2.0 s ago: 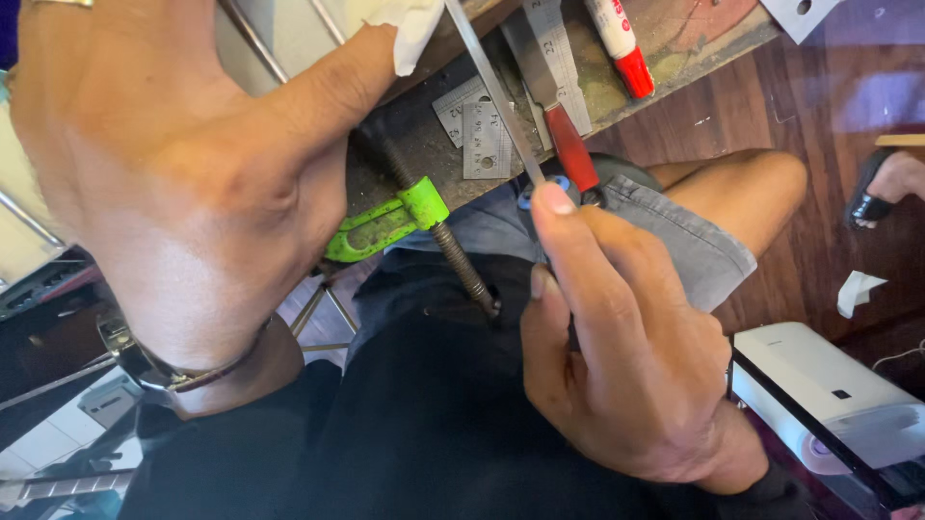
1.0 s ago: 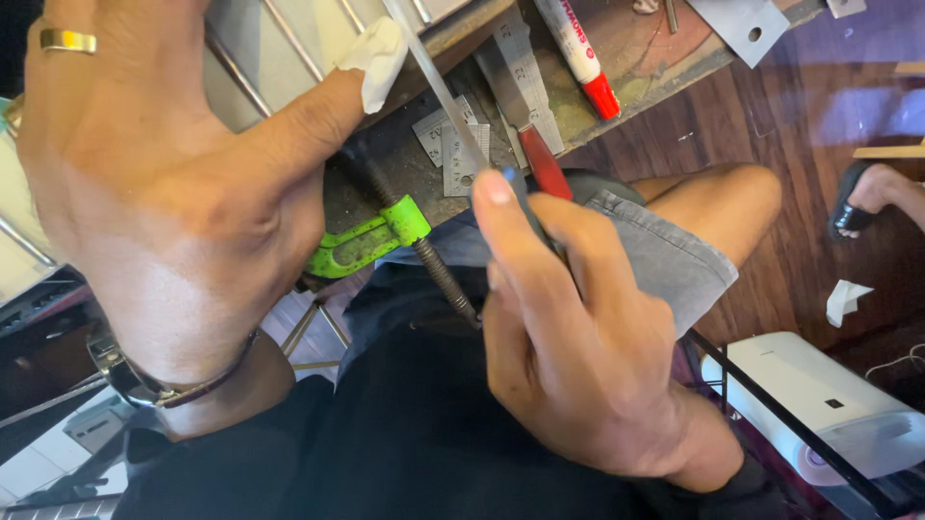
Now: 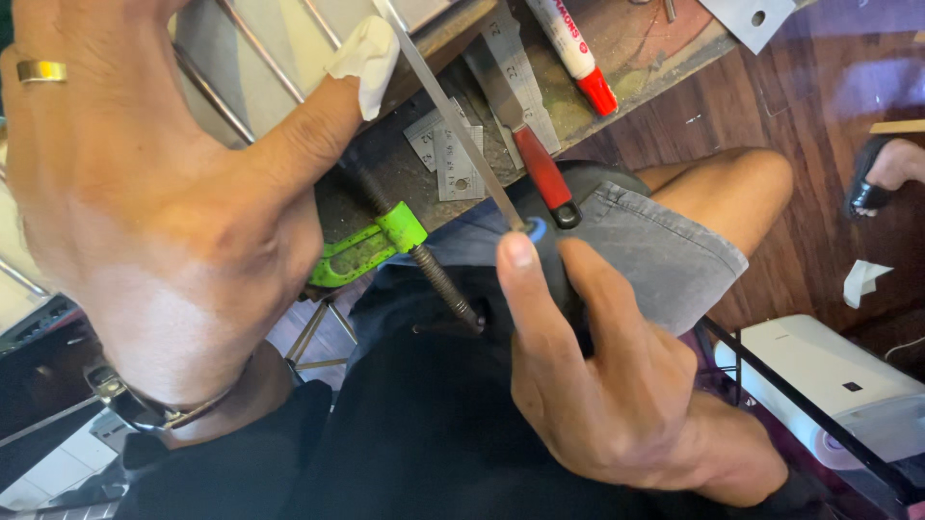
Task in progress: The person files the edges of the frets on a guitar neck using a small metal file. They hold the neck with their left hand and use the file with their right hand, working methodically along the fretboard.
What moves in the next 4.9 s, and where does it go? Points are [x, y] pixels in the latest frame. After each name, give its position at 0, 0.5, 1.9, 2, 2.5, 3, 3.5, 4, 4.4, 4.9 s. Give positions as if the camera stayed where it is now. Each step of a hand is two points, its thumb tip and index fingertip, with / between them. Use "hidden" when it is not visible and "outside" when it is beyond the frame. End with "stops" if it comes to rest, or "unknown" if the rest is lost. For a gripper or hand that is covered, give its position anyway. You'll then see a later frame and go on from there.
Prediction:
small metal file with black and blue handle: [509, 212] [503, 195] [536, 224] [491, 157] [505, 209] [416, 50] [443, 108] [483, 156] [466, 132] [494, 180]
left hand: [254, 99]/[338, 82] [221, 211]/[315, 102] [285, 279]/[262, 258] [331, 255]/[350, 266] [248, 206]/[321, 169] [225, 183]/[307, 55] [298, 44]/outside [316, 53]/outside [312, 71]/outside [317, 52]/outside
right hand: [548, 281]/[516, 242] [534, 276]/[530, 227] [565, 302]/[569, 251] [539, 240]/[523, 174] [543, 294]/[538, 240] [473, 156]/[443, 65] [518, 201]/[462, 132] [523, 230]/[506, 182] [511, 222]/[497, 142] [541, 260]/[524, 210]

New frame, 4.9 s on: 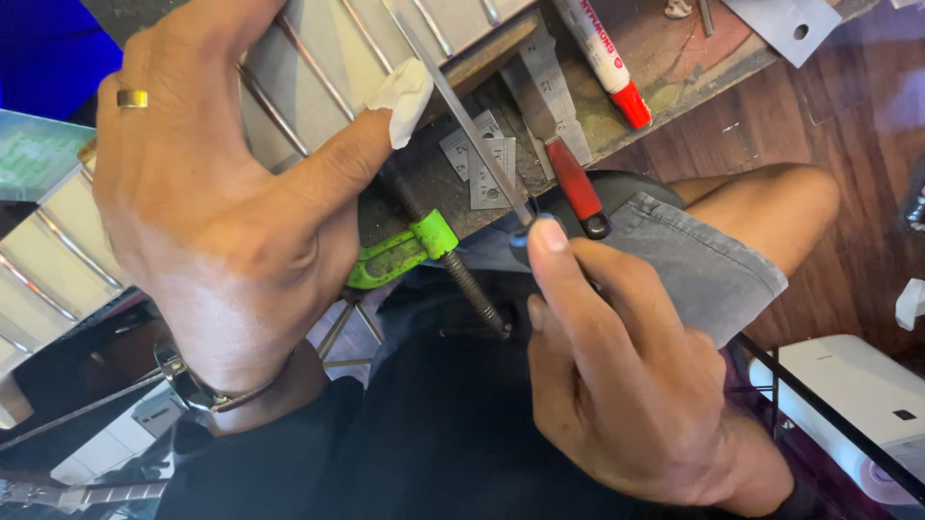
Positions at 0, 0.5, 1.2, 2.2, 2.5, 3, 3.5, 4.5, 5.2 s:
small metal file with black and blue handle: [517, 205] [534, 210] [550, 134] [535, 229] [489, 87] [544, 234] [470, 105] [510, 162] [555, 220]
left hand: [355, 90]/[290, 21] [385, 76]/[325, 11] [353, 87]/[381, 89] [391, 86]/[361, 71] [312, 113]/[383, 114] [369, 99]/[350, 57] [372, 62]/[344, 10] [332, 122]/[393, 99] [325, 109]/[383, 87]
right hand: [562, 281]/[546, 235] [565, 291]/[568, 231] [589, 240]/[620, 136] [571, 308]/[564, 255] [552, 198]/[557, 91] [582, 318]/[576, 257] [517, 200]/[498, 116] [571, 274]/[553, 183] [620, 320]/[595, 252]

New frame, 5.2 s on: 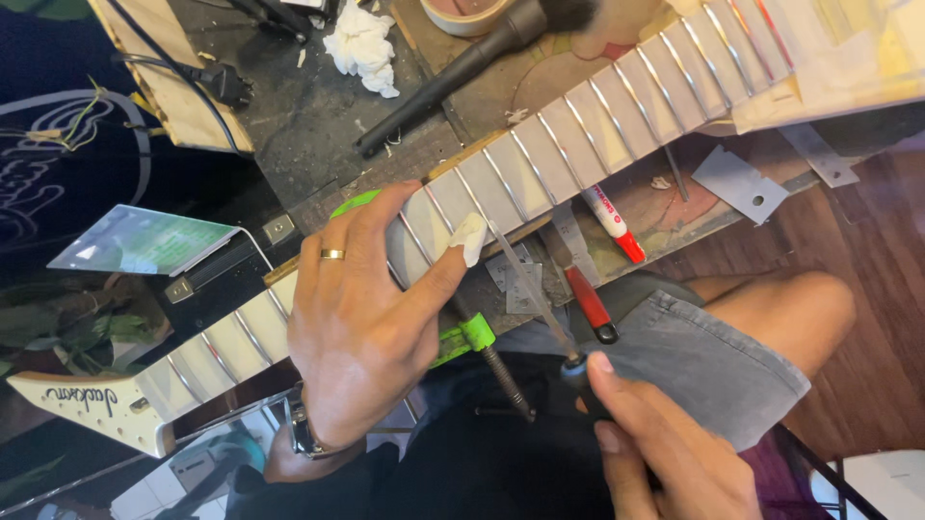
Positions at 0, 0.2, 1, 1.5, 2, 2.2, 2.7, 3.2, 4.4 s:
small metal file with black and blue handle: [564, 339] [498, 239] [509, 247] [561, 331] [558, 328] [517, 256] [553, 314] [560, 331] [549, 324]
left hand: [422, 261]/[459, 252] [408, 262]/[454, 248] [419, 259]/[463, 247] [432, 255]/[477, 268] [444, 251]/[457, 258] [439, 259]/[456, 259] [427, 255]/[469, 256] [449, 255]/[469, 257] [446, 240]/[467, 253]
right hand: [607, 414]/[589, 365] [540, 322]/[525, 257] [547, 329]/[530, 258] [610, 408]/[604, 357] [591, 395]/[589, 350] [558, 339]/[556, 275] [589, 397]/[592, 330] [591, 411]/[591, 355] [574, 388]/[563, 345]

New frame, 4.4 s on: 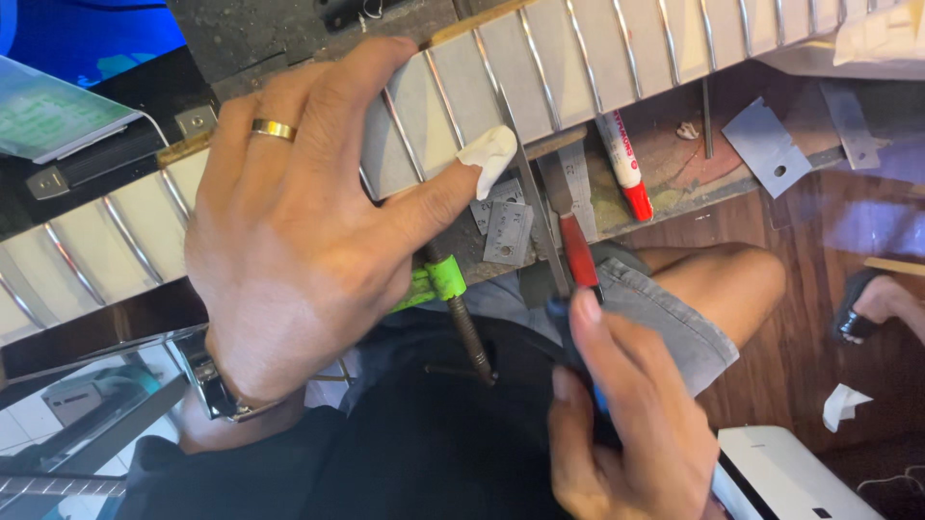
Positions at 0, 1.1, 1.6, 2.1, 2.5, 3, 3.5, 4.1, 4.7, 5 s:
small metal file with black and blue handle: [558, 277] [569, 299] [642, 218] [577, 287] [555, 274] [560, 285] [563, 295] [513, 144] [538, 244] [554, 267]
left hand: [445, 142]/[471, 166] [456, 136]/[461, 153] [318, 220]/[316, 138] [474, 174]/[419, 115] [411, 150]/[460, 162] [459, 159]/[407, 60] [472, 142]/[468, 149] [424, 124]/[458, 137] [421, 147]/[450, 163] [438, 132]/[482, 156]
right hand: [573, 359]/[578, 306] [593, 390]/[595, 327] [651, 320]/[694, 238] [593, 375]/[607, 323] [569, 347]/[565, 308] [578, 366]/[565, 315] [579, 384]/[546, 329] [519, 249]/[495, 164] [558, 323]/[546, 273] [569, 337]/[564, 305]

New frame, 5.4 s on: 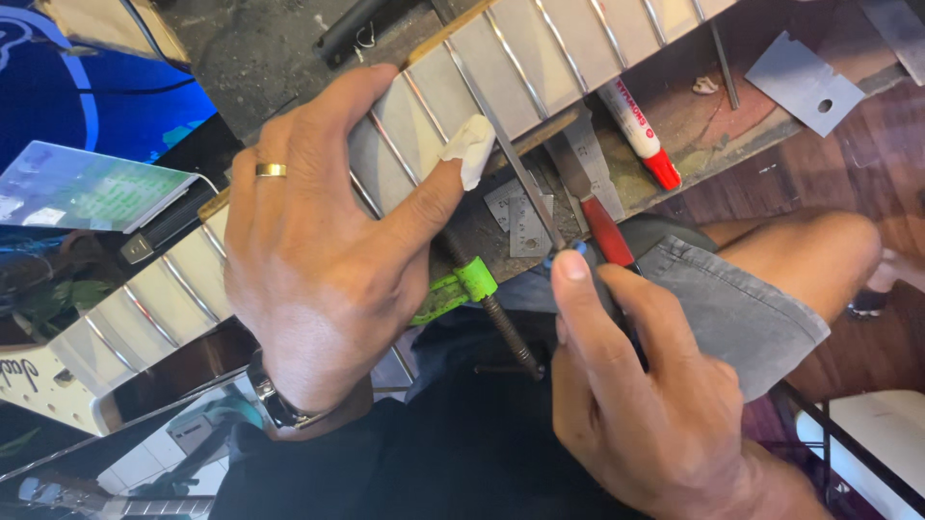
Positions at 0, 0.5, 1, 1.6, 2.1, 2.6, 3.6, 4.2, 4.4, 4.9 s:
small metal file with black and blue handle: [554, 234] [572, 253] [563, 262] [588, 289] [550, 233] [551, 219] [576, 271] [566, 268] [573, 275] [552, 221]
left hand: [426, 152]/[461, 151] [447, 162]/[459, 143] [424, 164]/[456, 183] [446, 157]/[462, 158] [444, 176]/[445, 148] [456, 179]/[391, 77] [426, 133]/[464, 140] [408, 171]/[454, 181] [429, 163]/[457, 182] [411, 141]/[471, 165]
right hand: [591, 295]/[570, 262] [620, 336]/[595, 278] [612, 332]/[584, 290] [623, 358]/[613, 323] [572, 294]/[540, 260] [588, 291]/[563, 244] [609, 343]/[583, 307] [598, 326]/[569, 299] [603, 335]/[577, 306] [573, 289]/[555, 251]

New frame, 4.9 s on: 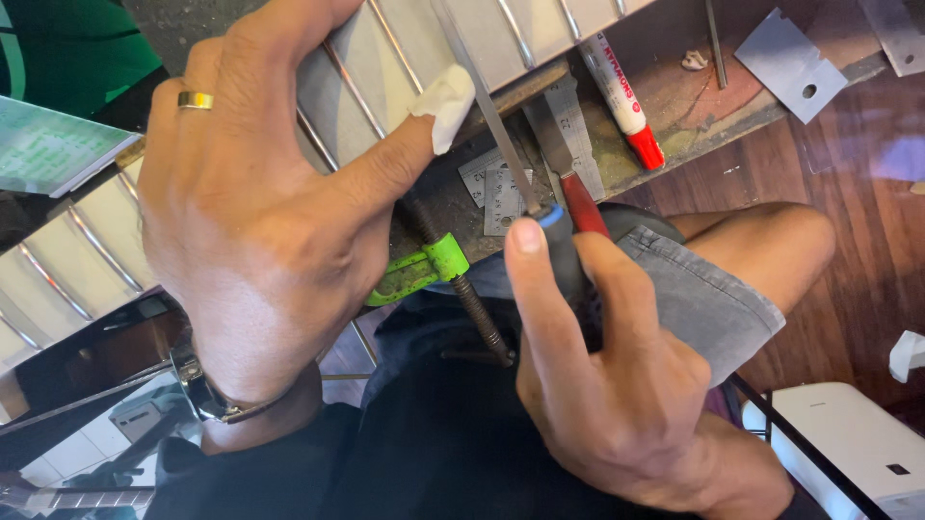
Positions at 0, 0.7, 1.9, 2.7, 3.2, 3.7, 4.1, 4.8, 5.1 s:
small metal file with black and blue handle: [528, 194] [565, 255] [572, 226] [505, 121] [557, 188] [519, 145] [566, 250] [538, 171] [553, 222]
left hand: [370, 89]/[439, 121] [399, 115]/[437, 139] [373, 121]/[441, 128] [433, 82]/[402, 68] [399, 84]/[430, 128] [432, 95]/[393, 36] [453, 87]/[421, 67] [409, 98]/[439, 113] [398, 103]/[443, 115]
right hand: [548, 269]/[530, 227] [585, 314]/[564, 298] [614, 328]/[624, 238] [546, 221]/[535, 136] [613, 285]/[609, 191] [563, 251]/[557, 162] [591, 335]/[592, 278] [587, 281]/[588, 189] [579, 309]/[576, 242]

